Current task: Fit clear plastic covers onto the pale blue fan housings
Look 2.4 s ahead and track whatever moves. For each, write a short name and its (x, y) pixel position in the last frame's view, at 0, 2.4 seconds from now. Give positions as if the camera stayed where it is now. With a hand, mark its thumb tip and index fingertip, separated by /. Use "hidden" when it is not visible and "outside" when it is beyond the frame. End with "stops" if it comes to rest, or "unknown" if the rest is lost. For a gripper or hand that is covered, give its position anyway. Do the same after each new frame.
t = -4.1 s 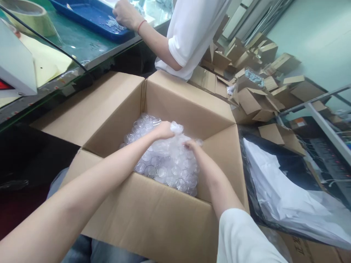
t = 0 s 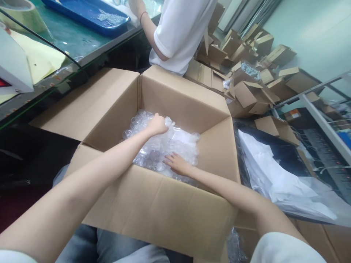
bag of clear plastic covers: (167, 148) (170, 155)
left hand: (167, 127)/(163, 125) (173, 139)/(172, 136)
right hand: (168, 163)/(165, 158) (173, 136)/(176, 137)

